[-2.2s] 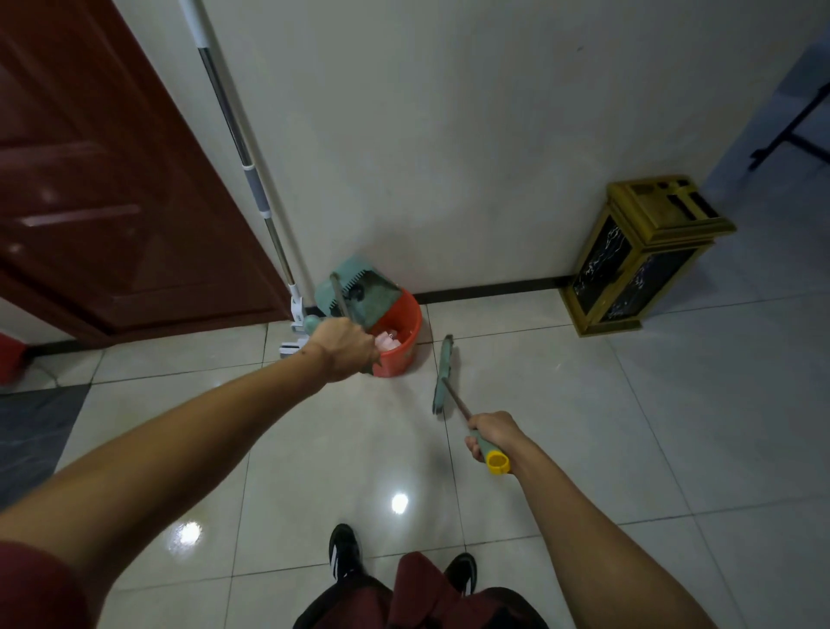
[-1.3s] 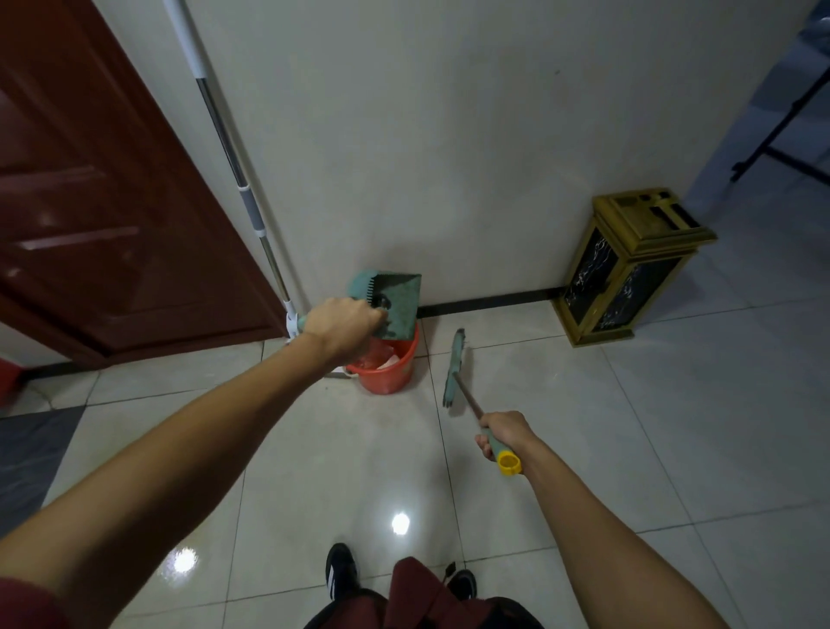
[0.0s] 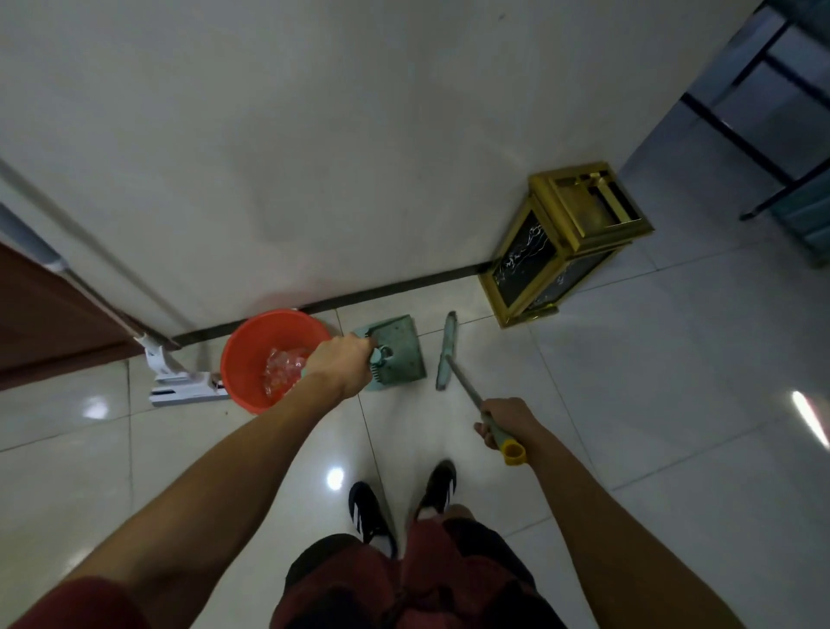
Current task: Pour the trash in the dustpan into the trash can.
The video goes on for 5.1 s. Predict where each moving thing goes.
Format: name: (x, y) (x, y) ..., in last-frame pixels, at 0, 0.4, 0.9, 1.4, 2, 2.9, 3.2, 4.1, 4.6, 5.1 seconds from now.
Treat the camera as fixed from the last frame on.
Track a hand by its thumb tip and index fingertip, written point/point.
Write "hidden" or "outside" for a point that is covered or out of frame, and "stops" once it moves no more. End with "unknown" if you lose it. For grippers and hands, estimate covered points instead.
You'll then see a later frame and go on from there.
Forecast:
green long-handled dustpan: (393, 351) (387, 331) (387, 324) (388, 323) (389, 323) (388, 321) (387, 321) (391, 343) (383, 330) (384, 328)
green broom with yellow tip: (469, 390) (467, 333) (444, 315) (424, 328) (426, 344) (422, 348) (420, 333) (382, 298) (368, 276) (371, 278)
left hand: (360, 359)/(368, 353) (386, 317)/(391, 308) (378, 328)/(387, 306) (405, 366)/(402, 334) (415, 390)/(416, 354) (423, 369)/(436, 344) (427, 347)/(432, 325) (397, 297)/(387, 291) (376, 284)/(370, 269) (376, 281)/(375, 275)
right hand: (485, 417)/(482, 422) (489, 343)/(485, 348) (460, 315)/(454, 321) (434, 338)/(427, 342) (443, 364)/(436, 370) (456, 342)/(450, 350) (479, 347)/(482, 343) (439, 300)/(435, 301) (423, 291)/(423, 296) (422, 286)/(423, 293)

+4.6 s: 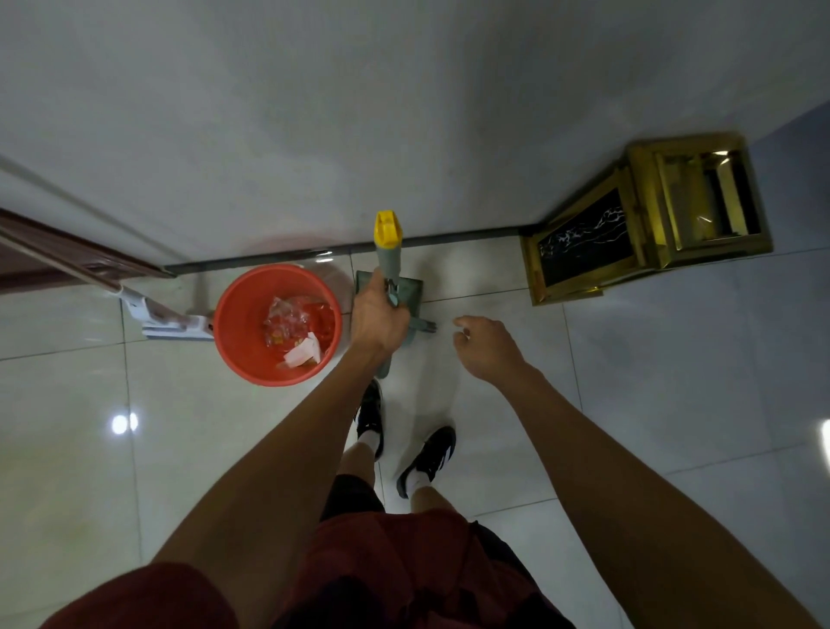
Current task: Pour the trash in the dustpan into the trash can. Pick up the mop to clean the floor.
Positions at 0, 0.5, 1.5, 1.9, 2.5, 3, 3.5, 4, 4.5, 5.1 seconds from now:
green broom with yellow tip: (392, 279) (395, 284) (403, 259) (420, 264) stops
white sponge mop with metal pole: (52, 261) (52, 261) (52, 261) (52, 261) (52, 261) (52, 261) (52, 261) (52, 261) (52, 261) outside
left hand: (401, 307)/(395, 284) (401, 305)/(401, 295) (435, 269)/(423, 257) (423, 293)/(395, 285) (333, 468)/(321, 437) outside (21, 607)/(17, 581) outside outside outside
right hand: (461, 332)/(458, 330) (461, 323)/(460, 325) (491, 268)/(483, 260) (492, 286)/(479, 283) (417, 413)/(415, 404) (255, 578)/(248, 551) (151, 469)/(164, 462) (62, 344)/(74, 326) outside/(11, 224) (33, 239)/(61, 224)

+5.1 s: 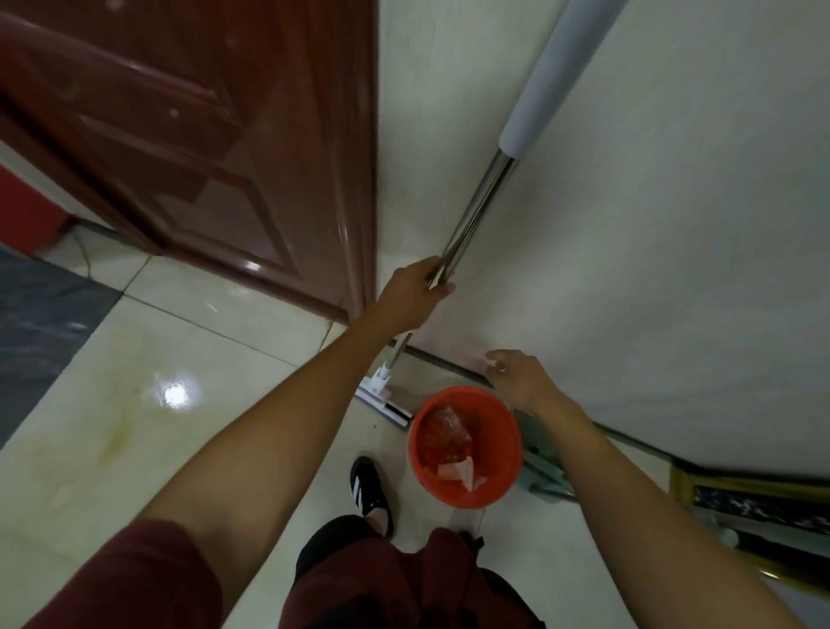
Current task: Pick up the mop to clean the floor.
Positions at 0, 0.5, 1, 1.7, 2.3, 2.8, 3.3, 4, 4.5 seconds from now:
white sponge mop with metal pole: (437, 275) (397, 405) (362, 530) outside outside outside outside outside outside
left hand: (450, 284)/(447, 274) (411, 407)/(403, 395) (379, 579)/(375, 543) outside outside outside outside outside outside
right hand: (487, 368)/(488, 355) (495, 456)/(487, 439) (501, 582)/(492, 548) outside outside outside outside outside outside

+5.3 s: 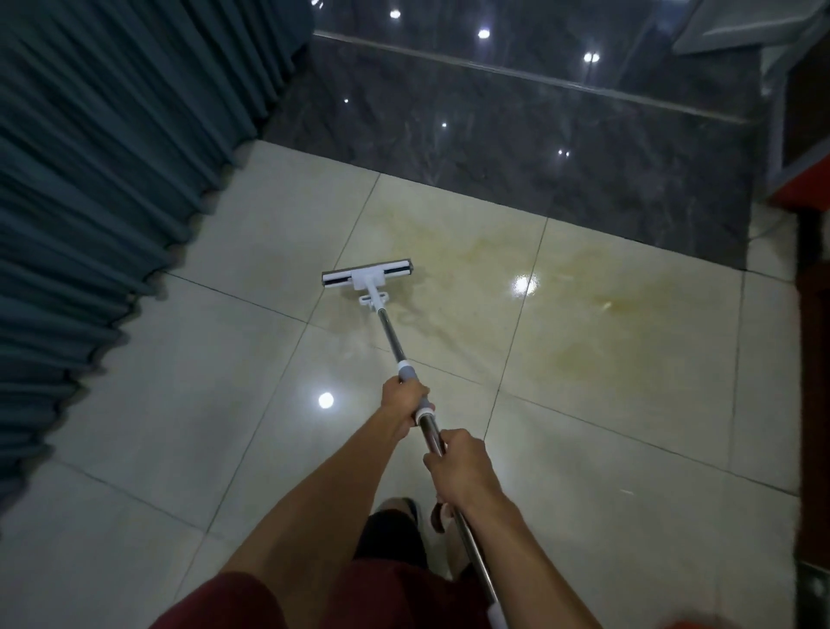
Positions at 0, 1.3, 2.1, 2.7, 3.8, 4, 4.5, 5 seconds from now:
white sponge mop with metal pole: (411, 383) (345, 177) (324, 143) (340, 175) (421, 289) (400, 260) (368, 194) (415, 241)
left hand: (424, 391)/(423, 389) (363, 196)/(359, 199) (338, 157)/(335, 159) (352, 190)/(350, 196) (432, 302)/(427, 299) (414, 271)/(404, 269) (382, 206)/(378, 210) (424, 256)/(419, 258)
right hand: (434, 452)/(431, 453) (351, 193)/(347, 191) (324, 159)/(326, 153) (347, 194)/(354, 188) (445, 333)/(446, 316) (419, 296)/(422, 283) (382, 221)/(378, 221) (430, 278)/(434, 264)

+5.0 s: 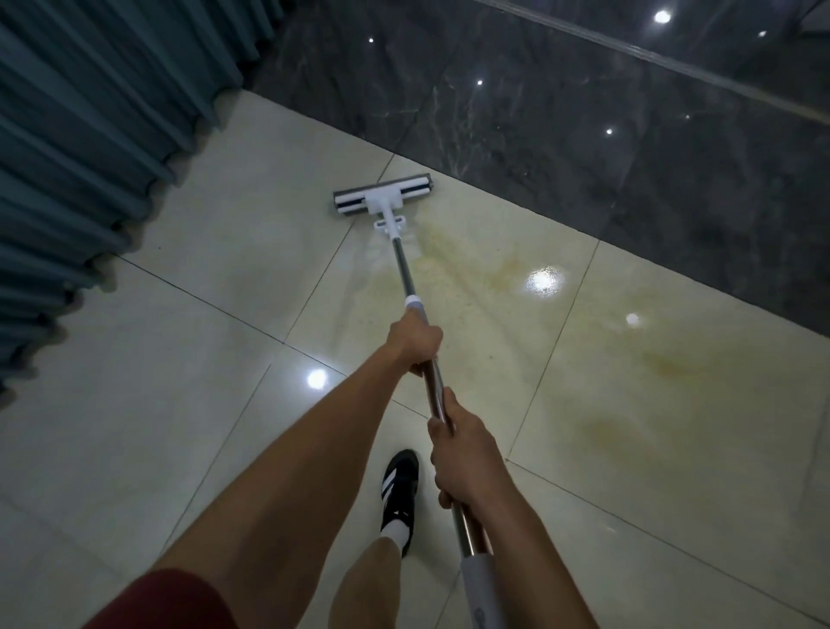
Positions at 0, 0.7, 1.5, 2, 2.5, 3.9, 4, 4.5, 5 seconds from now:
white sponge mop with metal pole: (420, 322) (573, 548) (413, 275) (368, 265) (390, 438) (247, 300) (253, 309) (312, 398) (439, 575)
left hand: (432, 336)/(425, 333) (580, 554)/(540, 499) (435, 289)/(425, 283) (393, 279)/(387, 281) (416, 437)/(407, 438) (277, 309)/(272, 306) (281, 316)/(275, 313) (337, 403)/(328, 392) (454, 568)/(444, 552)
right hand: (437, 415)/(447, 376) outside (409, 355)/(422, 328) (372, 345)/(383, 311) (434, 568)/(424, 505) (260, 358)/(263, 325) (263, 370)/(269, 338) (330, 479)/(332, 436) outside

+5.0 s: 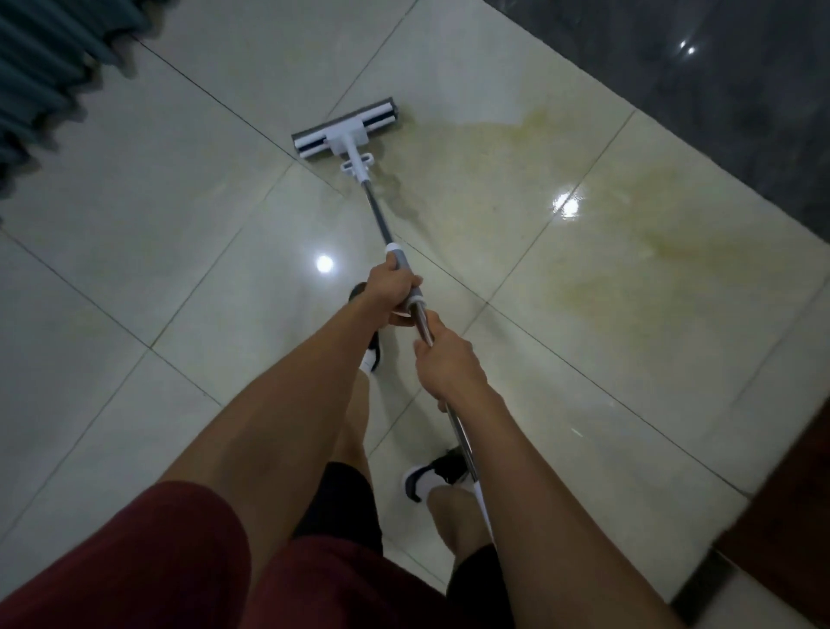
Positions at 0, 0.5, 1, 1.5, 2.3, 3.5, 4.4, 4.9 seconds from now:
white sponge mop with metal pole: (403, 267) (396, 286) (317, 152) (322, 193) (427, 482) (417, 188) (308, 502) (225, 558)
left hand: (418, 281)/(412, 275) (411, 298)/(401, 281) (341, 166)/(340, 163) (346, 206)/(340, 206) (439, 480)/(438, 461) (432, 207)/(429, 204) (331, 506)/(327, 492) (250, 560)/(260, 531)
right hand: (419, 336)/(422, 309) (409, 361)/(416, 327) (315, 204)/(325, 189) (318, 256)/(320, 236) (413, 597)/(428, 548) (400, 250)/(406, 229) (259, 604)/(269, 569) outside/(174, 628)

